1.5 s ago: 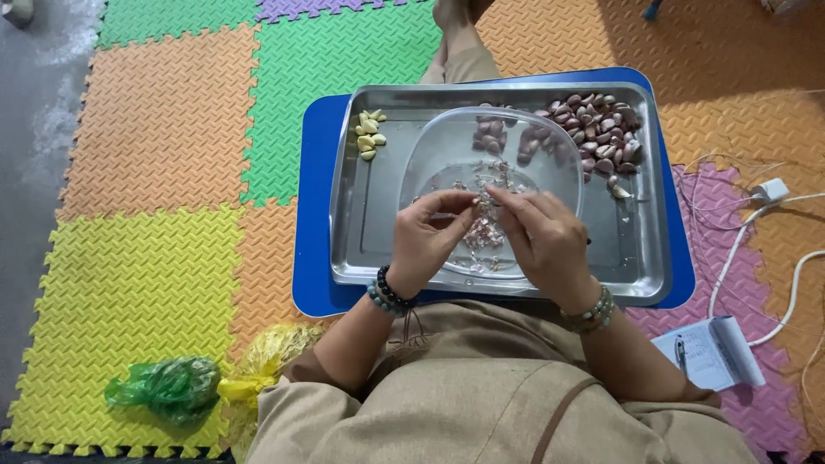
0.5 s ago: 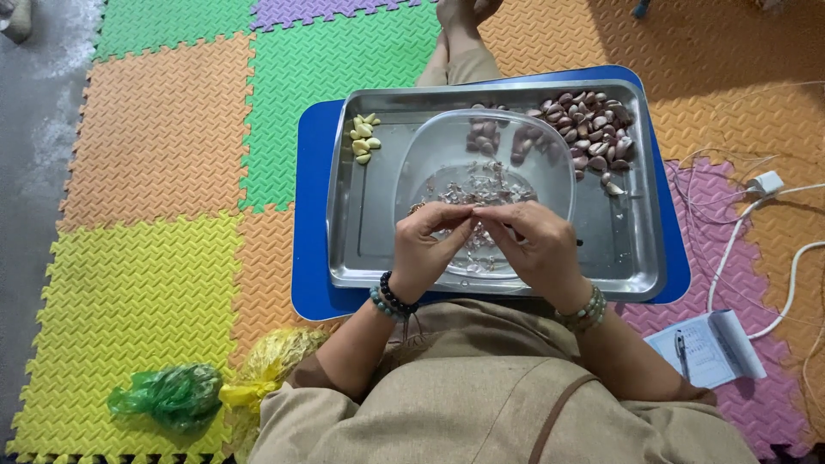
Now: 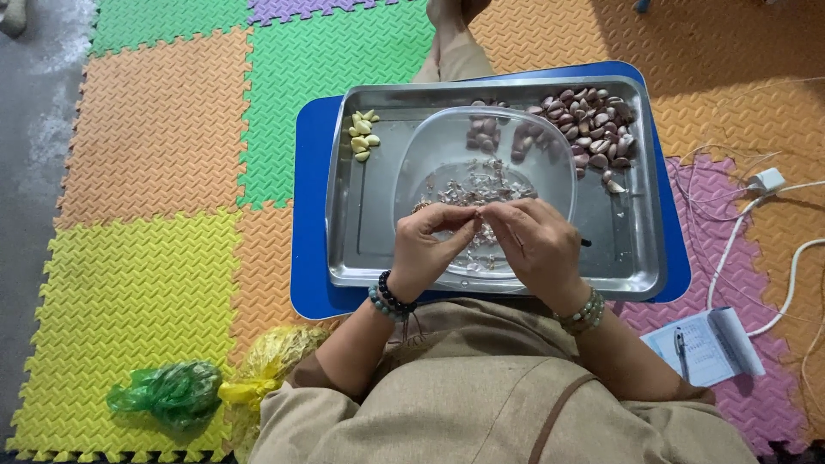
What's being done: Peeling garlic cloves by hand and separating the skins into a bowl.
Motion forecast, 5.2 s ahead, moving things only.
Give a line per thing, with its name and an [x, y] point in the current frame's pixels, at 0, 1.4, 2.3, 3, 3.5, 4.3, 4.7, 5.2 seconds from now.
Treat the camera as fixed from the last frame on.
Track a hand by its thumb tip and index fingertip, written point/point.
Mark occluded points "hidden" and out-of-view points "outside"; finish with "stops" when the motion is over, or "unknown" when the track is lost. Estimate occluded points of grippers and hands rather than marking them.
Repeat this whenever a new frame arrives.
small garlic clove: [478, 211] [465, 205] [461, 205] [467, 214] [481, 218] [480, 221] [478, 231] [482, 238]
small black-handled knife: [584, 242] [518, 228] [522, 229] [519, 214] [518, 237] [579, 255] stops
left hand: [481, 223]/[474, 208] [461, 219]/[461, 195] [456, 215]/[459, 201] [468, 215]/[465, 203] [476, 225]/[475, 213] [474, 225]/[478, 214] [474, 233]/[478, 225] [477, 240]/[479, 232]
right hand: [491, 216]/[485, 208] [482, 229]/[488, 203] [490, 216]/[496, 186] [492, 216]/[503, 184] [490, 228]/[487, 208] [488, 226]/[481, 217] [485, 232]/[480, 223] [490, 238]/[483, 230]

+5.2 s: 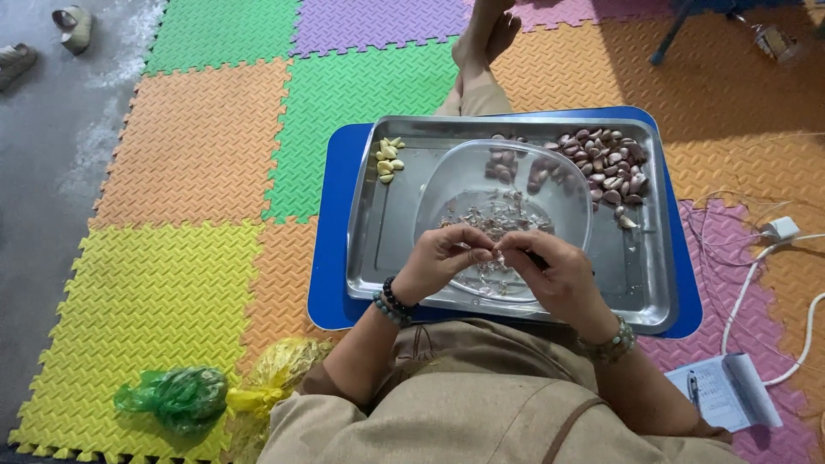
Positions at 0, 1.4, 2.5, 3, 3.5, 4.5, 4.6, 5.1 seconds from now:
small garlic clove: [496, 253] [497, 239] [501, 240] [502, 246] [498, 234] stops
small black-handled knife: [592, 272] [538, 259] [595, 262] stops
left hand: [491, 255]/[494, 247] [490, 241]/[496, 230] [490, 240]/[502, 234] [501, 251]/[501, 236] [494, 241]/[494, 227] stops

